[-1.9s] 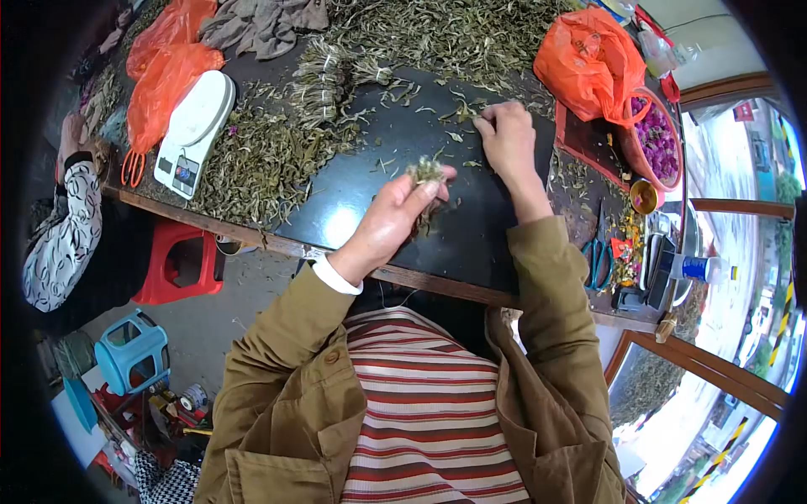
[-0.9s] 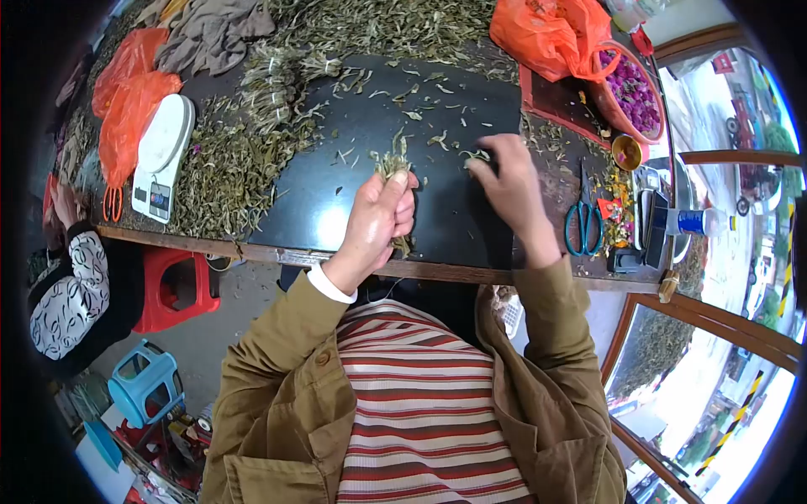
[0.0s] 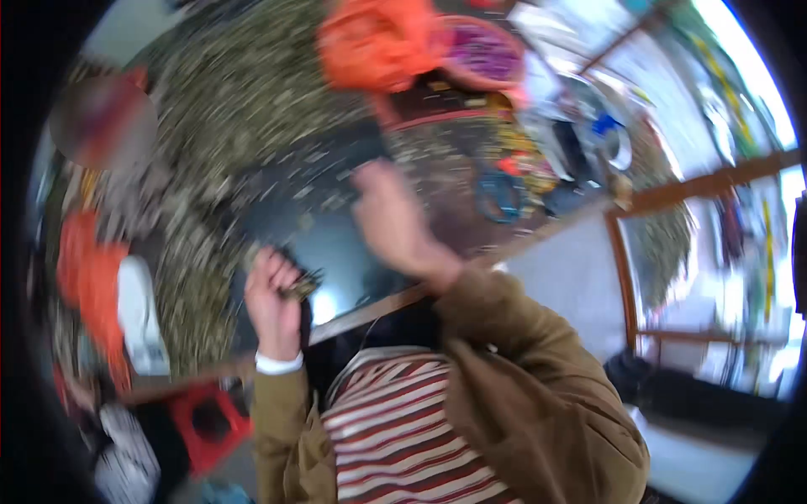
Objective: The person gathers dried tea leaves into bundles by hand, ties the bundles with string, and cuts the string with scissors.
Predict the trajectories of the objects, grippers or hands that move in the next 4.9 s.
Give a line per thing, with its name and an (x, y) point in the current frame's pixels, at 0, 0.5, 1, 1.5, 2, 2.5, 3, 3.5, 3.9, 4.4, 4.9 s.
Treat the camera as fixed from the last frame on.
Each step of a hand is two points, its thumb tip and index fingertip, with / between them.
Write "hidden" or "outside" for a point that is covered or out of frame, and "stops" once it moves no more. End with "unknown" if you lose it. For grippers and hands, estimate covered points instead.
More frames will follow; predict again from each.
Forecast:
bundle of dried tea leaves: (285, 277) (252, 311) (262, 256) (316, 308) (320, 356) (256, 329) (227, 337) (222, 332) (241, 309) (244, 279) (248, 284)
left hand: (264, 254)/(271, 247) (232, 287)/(247, 290) (263, 259)/(261, 233) (309, 267)/(319, 270) (339, 339)/(344, 347) (265, 337)/(279, 340) (236, 350)/(250, 352) (227, 331)/(240, 327) (245, 313)/(258, 313) (237, 275)/(251, 272) (241, 280)/(251, 268)
right hand: (349, 224)/(341, 210) (262, 227)/(252, 213) (281, 262)/(275, 261) (300, 299)/(276, 283) (341, 338)/(325, 335) (261, 286)/(244, 247) (233, 309)/(216, 303) (254, 295)/(240, 282) (269, 282)/(267, 272) (304, 269)/(302, 265) (312, 266)/(307, 261)

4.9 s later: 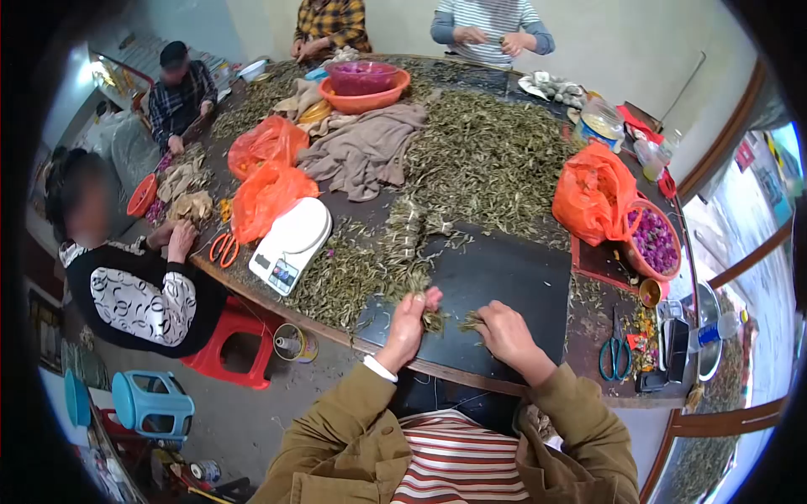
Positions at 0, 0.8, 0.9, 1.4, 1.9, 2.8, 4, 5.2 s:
bundle of dried tea leaves: (422, 302) (461, 282) (459, 285) (461, 291) (389, 303) (365, 313) (396, 291) (421, 332)
thin white string: (451, 401) (451, 401) (451, 401) (451, 401) (451, 401) (451, 401) (451, 401) (490, 350)
left hand: (421, 296)/(432, 295) (469, 292)/(483, 283) (469, 295)/(481, 286) (462, 295)/(476, 292) (389, 299)/(399, 304) (368, 306)/(376, 313) (404, 293)/(417, 296) (426, 327)/(429, 335)
right hand: (481, 326)/(479, 320) (476, 304)/(476, 297) (475, 304)/(475, 298) (465, 303)/(462, 299) (450, 258)/(452, 254) (414, 307)/(412, 303) (422, 319)/(419, 310) (512, 299)/(510, 296)

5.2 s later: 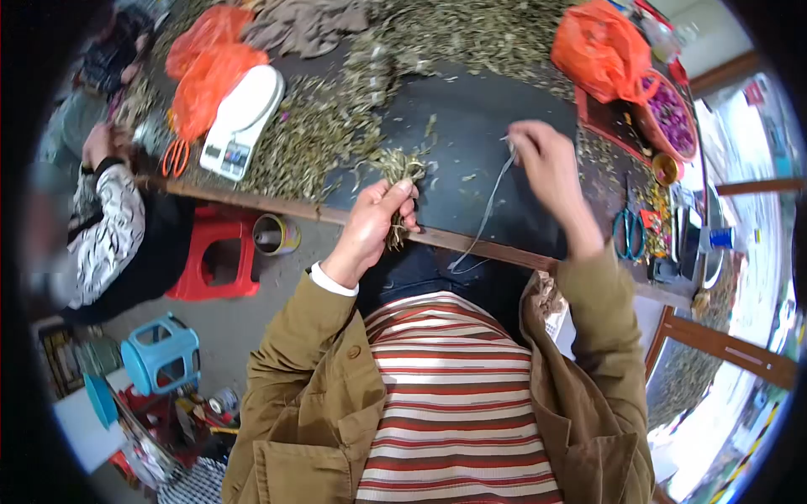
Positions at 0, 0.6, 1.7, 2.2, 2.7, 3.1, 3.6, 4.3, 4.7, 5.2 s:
bundle of dried tea leaves: (400, 186) (484, 221) (474, 187) (488, 184) (462, 175) (474, 183) (495, 188) (496, 187) (497, 186) (512, 184)
thin white string: (489, 208) (527, 163) (495, 212) (518, 196) (501, 196) (494, 210) (522, 211) (529, 193) (501, 216) (510, 225)
left hand: (404, 179)/(410, 190) (491, 224)/(497, 220) (468, 187)/(458, 184) (478, 179)/(469, 178) (458, 171)/(450, 172) (466, 177)/(455, 175) (488, 179)/(478, 178) unknown
right hand: (515, 141)/(512, 138) (485, 232)/(477, 210) (482, 161)/(483, 163) (507, 125)/(503, 127) (527, 136)/(528, 132) (479, 164)/(478, 161) (498, 167)/(501, 157) (526, 147)/(526, 135) (493, 169)/(492, 149) (485, 203)/(497, 155)

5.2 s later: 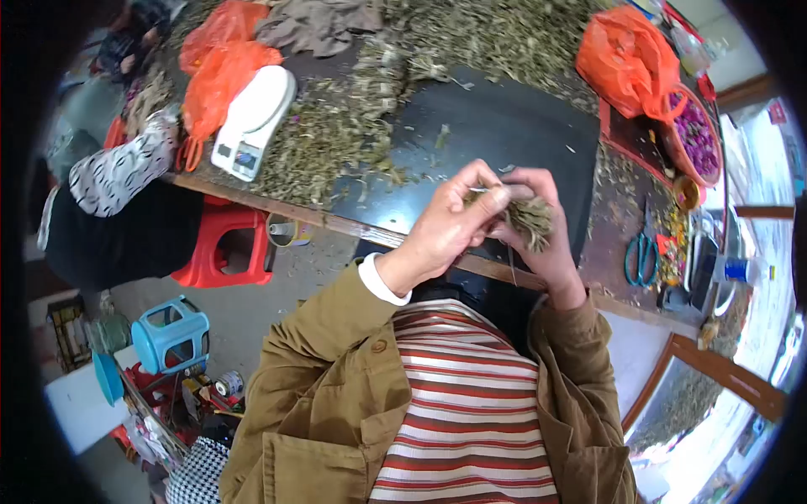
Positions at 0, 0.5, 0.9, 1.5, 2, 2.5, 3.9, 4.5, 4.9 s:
bundle of dried tea leaves: (517, 214) (495, 213) (484, 183) (483, 177) (516, 223) (496, 181) (499, 183) (451, 144) (462, 147)
thin white string: (511, 258) (498, 257) (486, 246) (485, 192) (509, 186) hidden (535, 253) (468, 230) (470, 240)
teal-handled scissors: (643, 248) (643, 248) (643, 248) (643, 248) (643, 248) (643, 248) (643, 248) (598, 254) (501, 224)
left hand: (500, 191)/(490, 195) (470, 178)/(468, 189) (459, 178)/(453, 175) (462, 169)/(458, 167) (483, 192)/(484, 187) (483, 177)/(483, 172) (498, 171)/(508, 179) (440, 137)/(449, 150) (448, 141)/(453, 152)
right hand: (488, 231)/(505, 181) (481, 213)/(482, 201) (468, 185)/(469, 170) (496, 212)/(490, 202) (524, 169)/(517, 163) (482, 220)/(479, 216) (556, 247)/(567, 222) (581, 247)/(588, 224) (483, 231)/(490, 223)

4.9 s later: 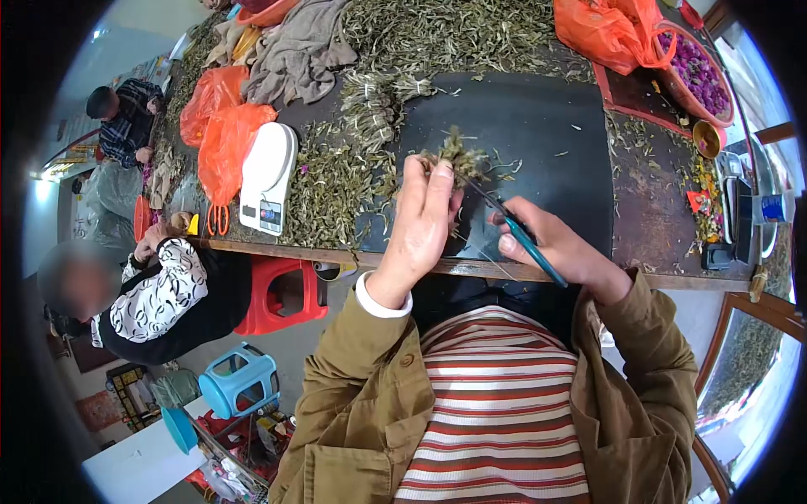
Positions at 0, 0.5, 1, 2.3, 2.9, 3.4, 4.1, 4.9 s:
bundle of dried tea leaves: (456, 166) (484, 174) (474, 192) (490, 169) (498, 188) (486, 201) (471, 172) (506, 182)
thin white string: (485, 257) hidden hidden (479, 261) (506, 249) (502, 253) (496, 244) (504, 248)
teal-handled scissors: (517, 231) (537, 230) (530, 213) (646, 198) stops
left hand: (440, 166)/(450, 173) (474, 182)/(473, 192) (465, 182)/(462, 196) (481, 218)/(490, 215) (476, 193)/(498, 178) (469, 195)/(488, 183) (479, 182)/(480, 172) (513, 176)/(507, 177)
right hand: (498, 244)/(507, 231) (515, 240)/(529, 222) (524, 232)/(542, 220) (517, 177)/(511, 160) (523, 183)/(517, 168) (511, 198)/(505, 187) (504, 187)/(506, 169) (517, 172)/(512, 158)

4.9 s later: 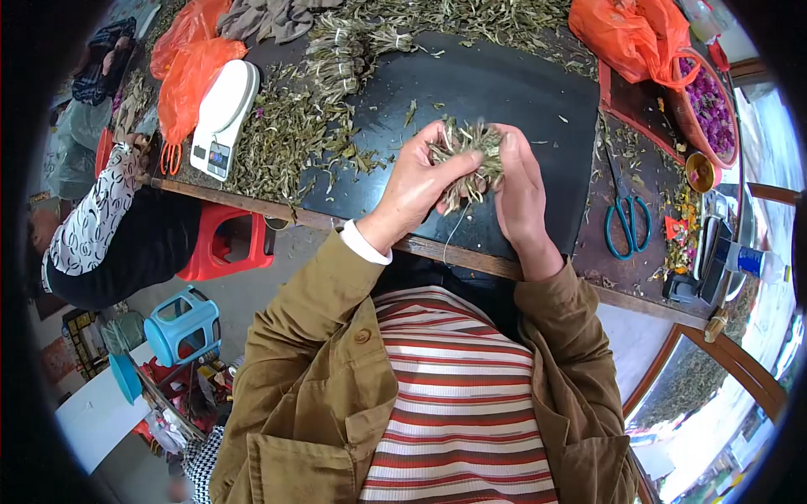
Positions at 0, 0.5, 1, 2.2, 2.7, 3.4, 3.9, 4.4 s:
bundle of dried tea leaves: (470, 160) (471, 154) (471, 156) (416, 112) (422, 163) (449, 156) (454, 154) (425, 154)
thin white string: (453, 232) (450, 235) (435, 250) (420, 239) (417, 262) (440, 229) (436, 236) (432, 242)
left hand: (479, 154)/(473, 154) (461, 144)/(457, 153) (446, 156)/(441, 123) (416, 141)/(423, 128) (436, 179)/(432, 155) (420, 169)/(419, 127) (434, 139)/(451, 105) (426, 145)/(454, 135)
right hand: (485, 151)/(484, 134) (471, 152)/(478, 127) (456, 150)/(475, 115) (427, 179)/(422, 157) (414, 179)/(404, 141) (441, 177)/(446, 139) (447, 169)/(455, 133) (440, 186)/(436, 143)

